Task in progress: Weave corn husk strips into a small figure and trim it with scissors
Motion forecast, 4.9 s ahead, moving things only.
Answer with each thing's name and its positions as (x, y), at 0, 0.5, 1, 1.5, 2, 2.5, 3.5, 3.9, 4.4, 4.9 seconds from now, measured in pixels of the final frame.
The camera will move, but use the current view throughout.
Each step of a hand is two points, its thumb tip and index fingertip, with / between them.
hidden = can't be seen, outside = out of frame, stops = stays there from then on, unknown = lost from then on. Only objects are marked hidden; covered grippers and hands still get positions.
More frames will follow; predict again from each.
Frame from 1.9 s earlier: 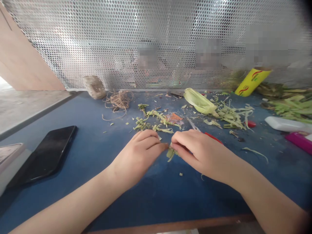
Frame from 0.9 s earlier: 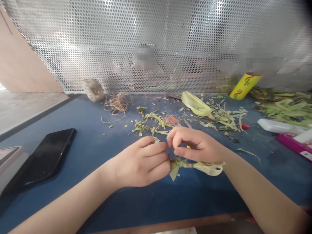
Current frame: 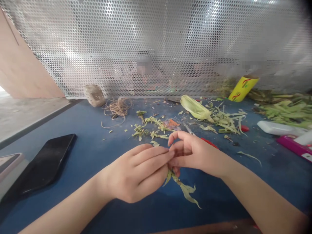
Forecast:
small woven corn husk figure: (175, 179) (167, 158) (165, 157) (165, 155) (167, 158) (167, 162) (168, 172) (169, 166) (167, 156) (166, 172)
left hand: (161, 172)/(171, 168) (158, 160)/(167, 159) (159, 155)/(164, 158) (159, 154)/(157, 124) (158, 155)/(163, 153) (159, 158)/(166, 160) (167, 166)/(166, 146) (163, 158)/(166, 141) (165, 158)/(166, 144) (161, 154)/(163, 127)
right hand: (169, 163)/(171, 147) (172, 158)/(168, 155) (168, 154)/(164, 154) (169, 151)/(166, 153) (166, 149)/(167, 152) (166, 150)/(168, 151) (165, 161)/(167, 161) (174, 155)/(171, 159) (177, 154)/(172, 160) (181, 178)/(170, 180)

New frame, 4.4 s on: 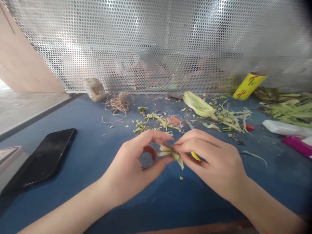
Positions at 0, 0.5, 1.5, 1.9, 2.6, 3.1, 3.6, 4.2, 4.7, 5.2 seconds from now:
small woven corn husk figure: (172, 154) (172, 171) (171, 173) (176, 169) (172, 161) (173, 156) (181, 164) (184, 183) (170, 150) (166, 147)
left hand: (169, 156)/(170, 141) (166, 152)/(168, 123) (159, 165)/(161, 123) (164, 160)/(165, 117) (168, 157)/(172, 150) (161, 152)/(167, 152) (157, 157)/(169, 154) (168, 172)/(189, 169) (164, 154)/(173, 153) (159, 152)/(166, 152)
right hand: (182, 152)/(177, 158) (189, 179)/(176, 180) (182, 160)/(183, 167) (183, 160)/(188, 166) (174, 154)/(179, 145) (170, 148)/(172, 148) (169, 145)/(171, 146) (175, 164)/(174, 162) (176, 159)/(168, 146) (173, 156)/(168, 156)

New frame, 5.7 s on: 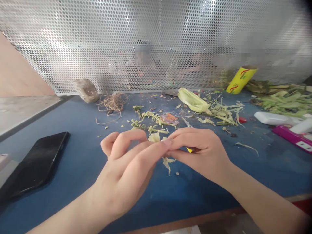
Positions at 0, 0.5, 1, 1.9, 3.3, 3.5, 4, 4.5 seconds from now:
small woven corn husk figure: (163, 151) (157, 144) (161, 142) (162, 150) (168, 164) (171, 161) (171, 173) (176, 183)
left hand: (149, 152)/(166, 144) (150, 150)/(151, 142) unknown
right hand: (166, 152)/(166, 155) (165, 149)/(165, 152) (166, 151)/(168, 147) (173, 141)/(167, 147) (178, 164)/(174, 165) (177, 157)/(176, 159) (179, 166)/(183, 178) (183, 169)/(186, 181)

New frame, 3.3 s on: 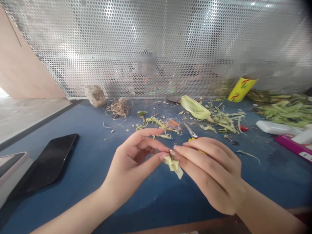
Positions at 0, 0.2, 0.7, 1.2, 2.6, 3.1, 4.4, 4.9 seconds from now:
small woven corn husk figure: (173, 164) (175, 162) (175, 171) (180, 179) (169, 164) (170, 167) (169, 151) (171, 149)
left hand: (165, 154)/(164, 134) (166, 155)/(165, 132) (163, 166)/(159, 126) (166, 169)/(161, 124) (158, 156)/(161, 163) (158, 158)/(161, 166) (160, 153)/(167, 129) (164, 155)/(170, 140)
right hand: (182, 164)/(178, 166) (180, 158)/(180, 160) (183, 166)/(186, 177) (186, 168)/(189, 180) (187, 167)/(187, 183) (188, 169)/(187, 183) (172, 154)/(165, 131) (173, 153)/(165, 128)

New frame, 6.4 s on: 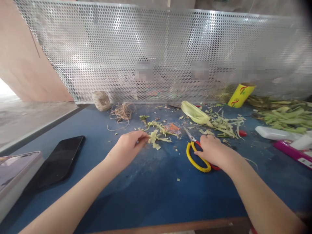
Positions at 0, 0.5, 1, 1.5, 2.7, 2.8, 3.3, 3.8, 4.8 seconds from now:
small woven corn husk figure: (156, 138) (153, 134) (148, 140) (149, 150) (153, 156) (153, 158) (150, 154) (150, 160) (154, 140)
scissors with red and yellow handles: (196, 147) (192, 142) (186, 132) hidden (182, 154) (181, 155) (181, 157) (178, 147) (169, 140)
left hand: (145, 140)/(149, 141) (139, 135)/(145, 132) (132, 142)/(147, 139) (136, 147)/(152, 145) (148, 151)/(156, 153) (148, 152)/(157, 154) (149, 152)/(156, 154) (144, 150)/(155, 151) (137, 145)/(145, 148)
right hand: (198, 150)/(202, 144) (205, 152)/(201, 143) (186, 144)/(199, 134) unknown

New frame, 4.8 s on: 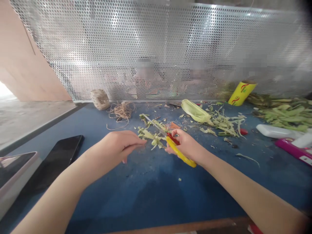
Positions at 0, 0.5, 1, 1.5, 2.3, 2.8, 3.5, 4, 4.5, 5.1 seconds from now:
small woven corn husk figure: (155, 139) (157, 144) (153, 147) (147, 150) (154, 157) (155, 157) (154, 157) (141, 164) stops
scissors with red and yellow handles: (171, 139) (172, 143) (175, 141) (181, 149) (184, 153) (185, 153) (185, 154) (181, 159) (183, 161) (180, 161)
left hand: (138, 144)/(146, 147) (147, 143)/(148, 137) (142, 138)/(139, 142) (145, 136)/(143, 141) (161, 143)/(157, 147) (162, 140)/(158, 146) (162, 139)/(157, 145) (181, 132)/(177, 133) (236, 119)/(239, 121) (229, 124)/(231, 91)
right hand: (165, 152)/(173, 139) (171, 160)/(174, 147) (173, 153)/(181, 141) (181, 160)/(186, 150) (185, 166)/(191, 154) (185, 165)/(193, 155) (185, 163)/(195, 156) (180, 166)/(189, 160) (181, 168)/(180, 159) (180, 167)/(186, 158)

